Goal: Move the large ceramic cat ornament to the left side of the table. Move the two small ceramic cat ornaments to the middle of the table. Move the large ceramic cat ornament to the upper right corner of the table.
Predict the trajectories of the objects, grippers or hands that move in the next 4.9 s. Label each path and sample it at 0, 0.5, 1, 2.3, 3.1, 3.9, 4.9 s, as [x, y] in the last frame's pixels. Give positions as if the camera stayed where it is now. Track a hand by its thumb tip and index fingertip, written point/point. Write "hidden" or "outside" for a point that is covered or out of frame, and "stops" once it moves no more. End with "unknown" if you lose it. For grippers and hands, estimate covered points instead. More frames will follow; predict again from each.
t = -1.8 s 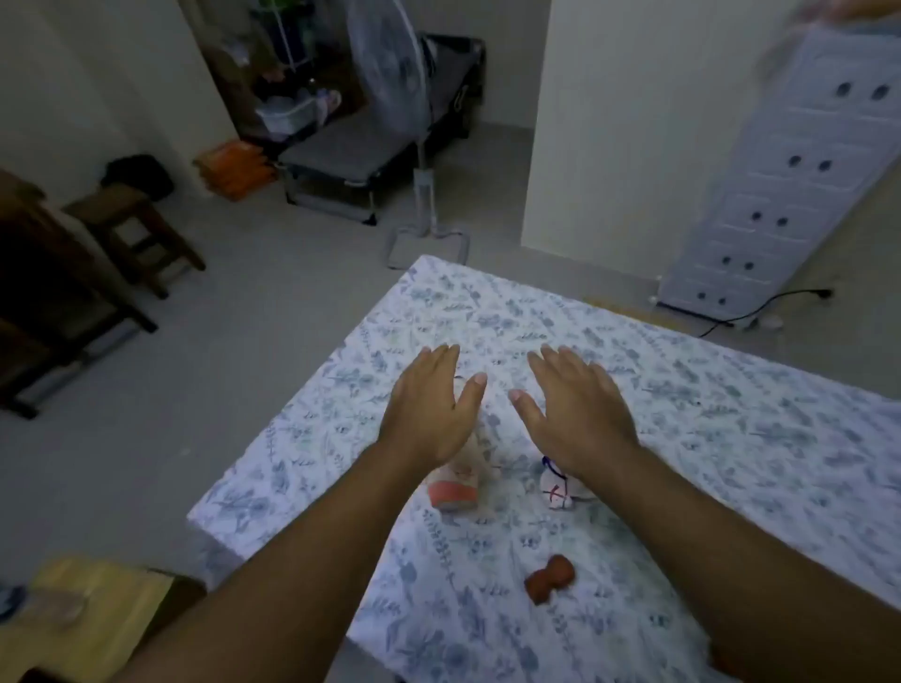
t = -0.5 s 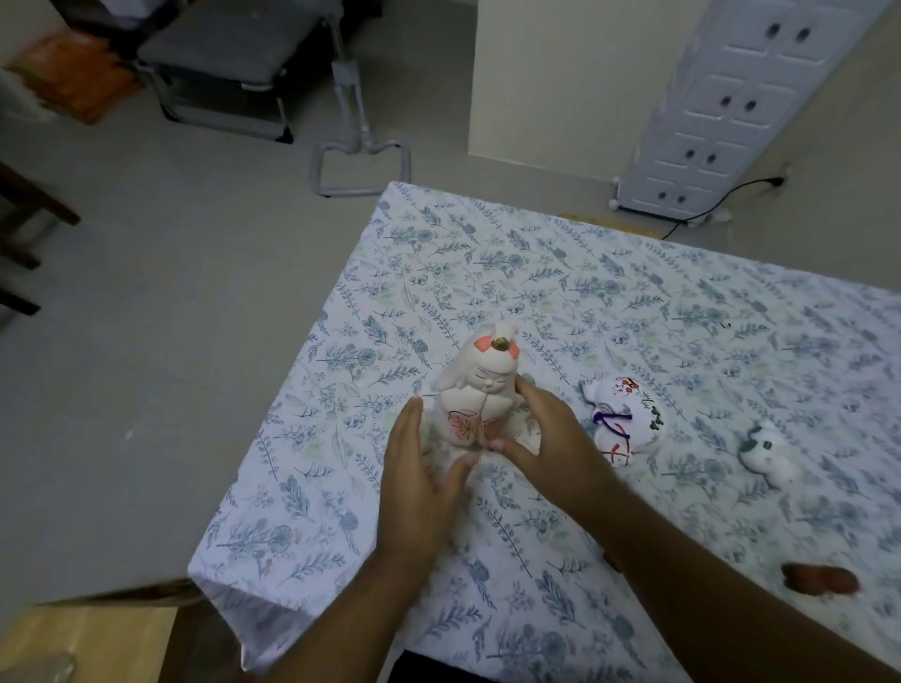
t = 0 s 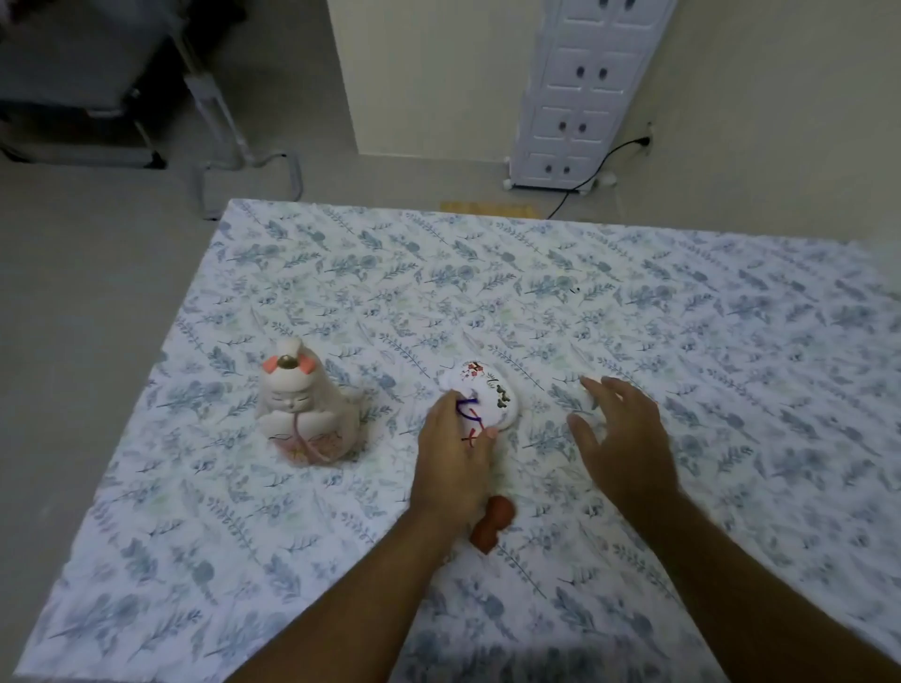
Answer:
large cream ceramic cat ornament: [306, 408] [306, 408] [306, 408] [306, 408] [306, 408] [360, 358] outside
white ceramic cat with purple ribbon: [480, 397] [508, 379] [523, 377] stops
tiny white ceramic cat: [591, 402] [615, 392] [587, 394] stops
small brown figurine: [491, 522] [491, 522] hidden [542, 498] hidden hidden hidden
small brown figurine: [661, 514] [661, 514] hidden [595, 503] hidden hidden hidden
left hand: [492, 426]/[471, 404] [529, 404]/[500, 361] [540, 400]/[534, 368] [553, 521]/[550, 493] [408, 513]/[387, 474] [343, 404]/[314, 343] outside
right hand: [570, 420]/[589, 382] [602, 414]/[607, 375] [571, 409]/[578, 369] [578, 531]/[588, 499] [467, 505]/[481, 447] [350, 422]/[364, 351] outside

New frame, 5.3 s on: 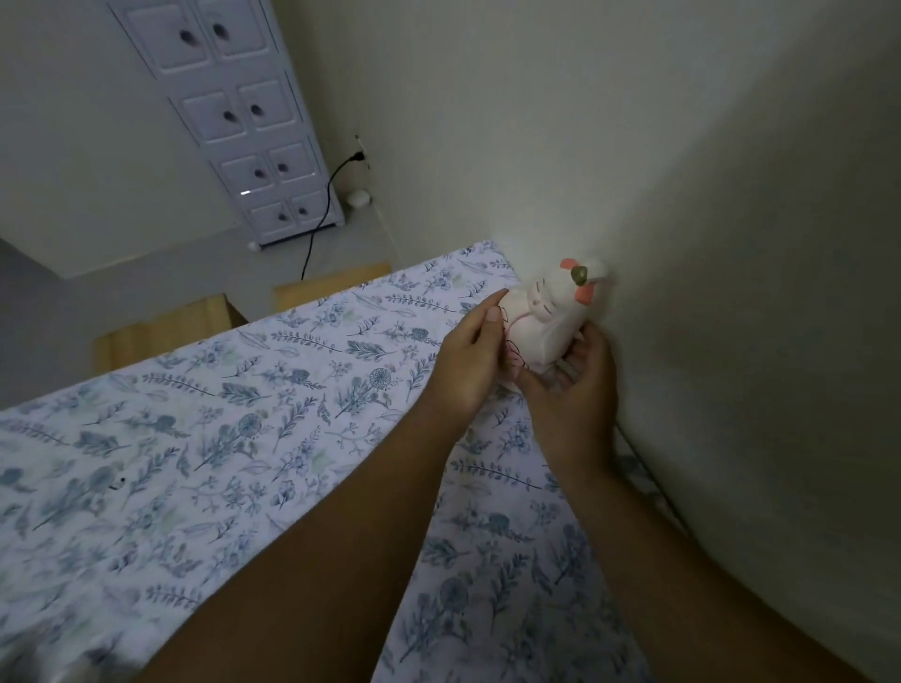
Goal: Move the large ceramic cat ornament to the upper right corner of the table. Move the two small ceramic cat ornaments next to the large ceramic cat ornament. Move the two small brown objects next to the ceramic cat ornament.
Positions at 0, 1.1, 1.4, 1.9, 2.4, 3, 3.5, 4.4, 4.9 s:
white ceramic cat with purple ribbon: outside outside outside [331, 552] [574, 440] [564, 445] [555, 450] stops
tiny white ceramic cat: outside outside outside [434, 565] [599, 491] [592, 530] stops
left hand: [492, 310]/[510, 293] outside outside [322, 596]/[316, 547] [565, 463]/[557, 427] [559, 469]/[547, 442] [400, 619]/[364, 530] outside outside
right hand: [512, 365]/[559, 319] outside/[38, 668] outside/[56, 674] [395, 598]/[432, 542] [560, 500]/[597, 481] [550, 540]/[595, 517] [485, 610]/[556, 539] outside outside

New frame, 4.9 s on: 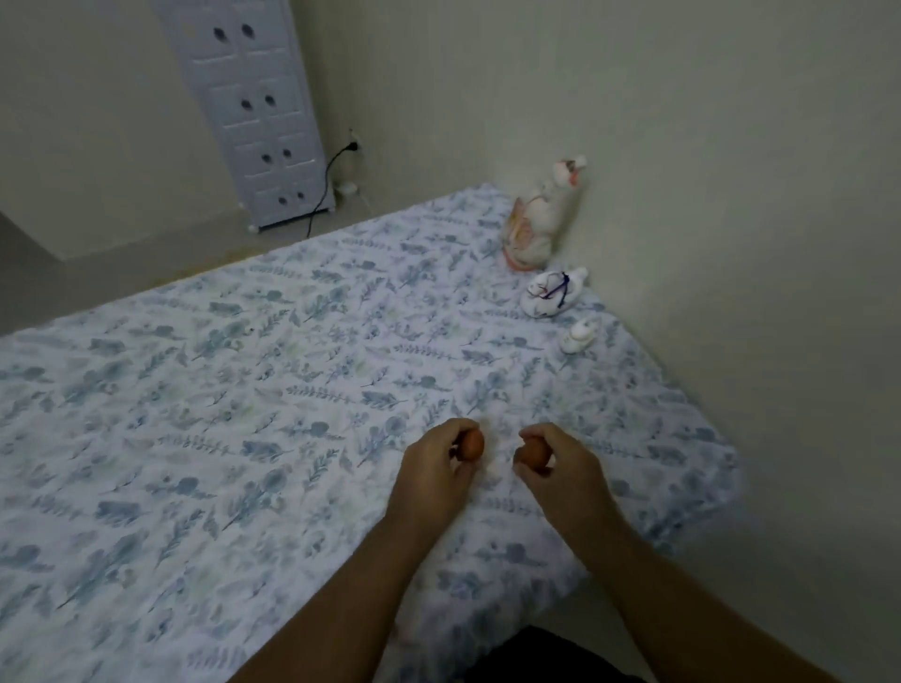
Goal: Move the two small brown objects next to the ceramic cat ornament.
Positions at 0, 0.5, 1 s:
small brown figurine: [469, 445] [612, 375] [612, 380]
small brown figurine: [534, 453] [648, 399] [649, 414]
left hand: [469, 460]/[481, 434] [609, 381]/[624, 358] [622, 389]/[628, 362]
right hand: [517, 464]/[521, 437] [638, 396]/[643, 391] [637, 409]/[644, 406]

